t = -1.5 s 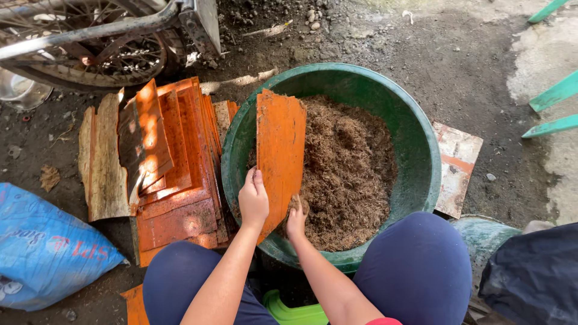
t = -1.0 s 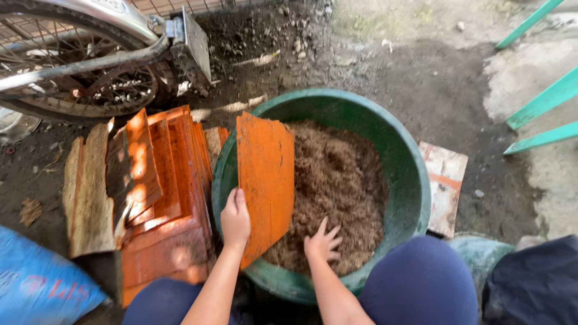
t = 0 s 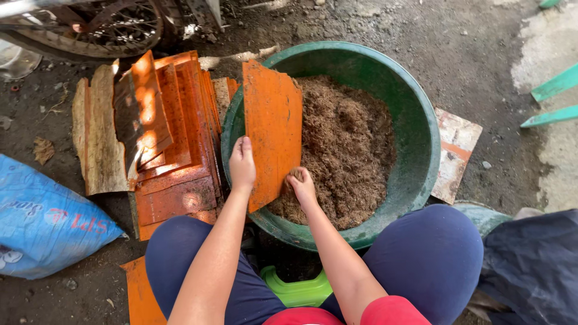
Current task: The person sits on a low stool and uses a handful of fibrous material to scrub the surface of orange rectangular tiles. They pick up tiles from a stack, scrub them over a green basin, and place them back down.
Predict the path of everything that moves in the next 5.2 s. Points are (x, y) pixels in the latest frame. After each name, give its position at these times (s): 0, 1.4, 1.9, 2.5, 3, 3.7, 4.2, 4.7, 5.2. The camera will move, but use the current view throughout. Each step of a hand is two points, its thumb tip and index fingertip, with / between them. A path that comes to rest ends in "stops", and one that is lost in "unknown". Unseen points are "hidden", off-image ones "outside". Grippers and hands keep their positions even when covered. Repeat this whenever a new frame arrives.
orange rectangular tile: (272, 132) (267, 144) (289, 119) (305, 115) (321, 116) (302, 143) (298, 137) (305, 150) (296, 143)
handful of brown fiber: (295, 175) (298, 149) (312, 208) (311, 207) (322, 151) (289, 110) (284, 110) (348, 74) (325, 132)
left hand: (246, 135)/(248, 134) (251, 158)/(245, 145) (311, 194)/(307, 150) (296, 153)/(300, 152) (271, 85)/(266, 75) (266, 147)/(252, 125) (266, 148)/(255, 123) (282, 167)/(277, 137) (267, 150)/(260, 136)
right hand: (286, 173)/(289, 168) (298, 143)/(300, 136) (293, 220)/(303, 205) (303, 218)/(303, 203) (319, 160)/(324, 147) (279, 109)/(289, 99) (276, 112)/(280, 107) (344, 69)/(351, 66) (316, 124)/(321, 123)

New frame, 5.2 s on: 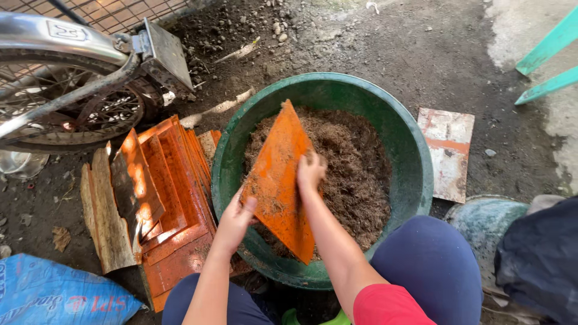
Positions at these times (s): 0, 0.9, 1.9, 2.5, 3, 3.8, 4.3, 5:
orange rectangular tile: (280, 182) (287, 186) (269, 177) (272, 175) (272, 175) (269, 172) (272, 169) (269, 173)
handful of brown fiber: (312, 160) (326, 198) (269, 185) (307, 195) (255, 196) (264, 185) (246, 189) (308, 210)
left hand: (251, 198)/(245, 184) (252, 199)/(248, 195) (237, 206)/(233, 198) (243, 218)/(240, 209) (239, 211)/(239, 202) (231, 204)/(221, 197) (228, 196)/(236, 186) (233, 202)/(230, 196)
right hand: (300, 155)/(306, 152) (317, 203)/(325, 184) (262, 195)/(268, 171) (301, 198)/(316, 186) (249, 209)/(250, 196) (260, 195)/(266, 178) (235, 201)/(242, 184) (301, 204)/(307, 203)

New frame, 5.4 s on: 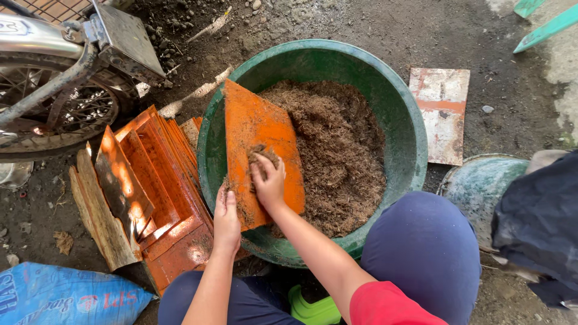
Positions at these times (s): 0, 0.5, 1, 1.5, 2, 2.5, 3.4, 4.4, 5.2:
orange rectangular tile: (260, 153) (260, 171) (248, 170) (247, 155) (260, 154) (263, 155) (270, 167) (254, 160) (259, 158)
handful of brown fiber: (263, 160) (301, 172) (319, 198) (303, 141) (218, 136) (226, 129) (299, 127) (283, 138) (320, 187)
left hand: (230, 193)/(228, 183) (228, 176)/(223, 169) (209, 157)/(202, 152) (229, 181)/(215, 167) (243, 184)/(231, 158) (242, 197)/(235, 181) (259, 219)/(256, 212) (244, 200)/(239, 188) (249, 189)/(242, 169)
right hand: (256, 165)/(260, 155) (296, 169)/(297, 164) (313, 214)/(309, 195) (293, 153)/(297, 134) (213, 146)/(209, 136) (218, 135)/(214, 129) (295, 116)/(305, 111) (303, 115)/(305, 109) (322, 197)/(324, 177)

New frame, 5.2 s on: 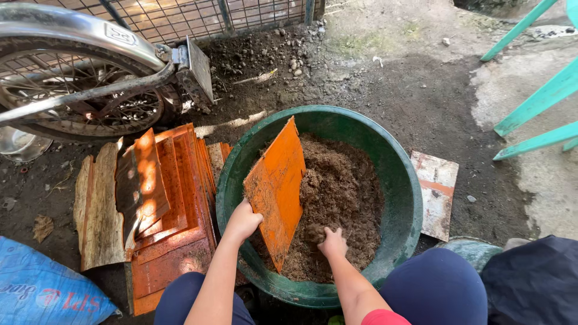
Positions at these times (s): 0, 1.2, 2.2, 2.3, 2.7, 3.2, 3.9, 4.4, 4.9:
orange rectangular tile: (276, 191) (272, 188) (278, 197) (278, 197) (259, 192) (239, 181) (249, 155) (241, 148) (247, 179)
handful of brown fiber: (318, 235) (259, 167) (312, 186) (310, 191) (312, 208) (314, 197) (294, 203) hidden hidden
left hand: (261, 216)/(258, 197) (253, 221)/(255, 205) (258, 239)/(259, 235) (261, 234)/(260, 231) (232, 204)/(226, 197) (203, 198)/(190, 191) (219, 186)/(208, 179) (217, 191)/(208, 182) (222, 176)/(212, 170)
right hand: (318, 244)/(323, 227) (252, 177)/(256, 160) (308, 177)/(309, 171) (307, 182)/(309, 175) (301, 210)/(306, 196) (307, 194)/(313, 189) (284, 199)/(287, 191) (296, 208)/(295, 203) (300, 219)/(300, 213)

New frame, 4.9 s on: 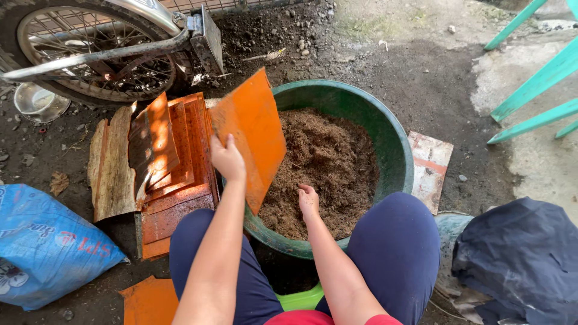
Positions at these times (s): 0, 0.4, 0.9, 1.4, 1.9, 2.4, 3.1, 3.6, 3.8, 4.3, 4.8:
orange rectangular tile: (250, 135) (200, 93) (197, 124) (191, 112) (199, 104) (226, 70) (246, 85) (180, 107) (56, 184) outside outside
left hand: (229, 130)/(219, 125) (197, 131)/(188, 125) (197, 138)/(181, 131) (199, 141)/(178, 134) (249, 150)/(218, 132) (256, 192)/(256, 185) (269, 152)/(247, 159) (200, 128)/(194, 122) (122, 175)/(121, 172) outside outside
right hand: (298, 183)/(298, 179) (293, 189)/(293, 185) (288, 190)/(289, 185) (283, 194)/(284, 189) (245, 154)/(250, 144) (270, 110)/(272, 104) (288, 102)/(294, 95) (268, 74)/(266, 79) (263, 81)/(269, 78) (321, 141)/(322, 139) (332, 177)/(334, 167)

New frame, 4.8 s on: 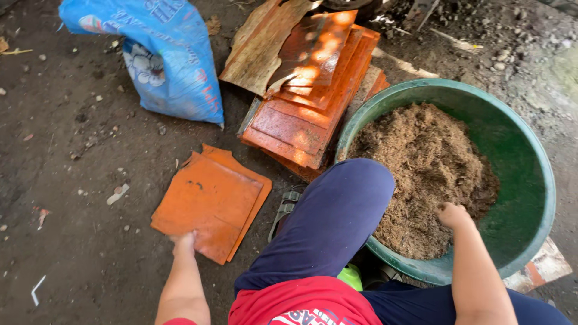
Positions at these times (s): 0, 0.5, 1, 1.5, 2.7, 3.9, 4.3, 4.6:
orange rectangular tile: (207, 206) (228, 177) (228, 177) (228, 177) (228, 177) (228, 177) (228, 177) hidden
dark-stained orange tile: (313, 50) (313, 50) (312, 52) (323, 59) (381, 124) (377, 157) (366, 164) (359, 168)
handful of brown fiber: hidden hidden hidden hidden hidden (396, 209) (374, 159) (380, 192)
left hand: (199, 219)/(184, 218) (313, 97)/(313, 99) (324, 74)/(322, 73) (350, 68)/(349, 69) (343, 132)/(334, 124) (350, 177)/(348, 166) (338, 188)/(334, 174) (331, 191)/(329, 180)
right hand: (429, 205)/(436, 197) (397, 215)/(404, 210) (395, 212)/(400, 207) (388, 206)/(395, 204) (384, 190)/(396, 173) (385, 212)/(394, 201) (367, 159)/(374, 157) (377, 185)/(383, 186)

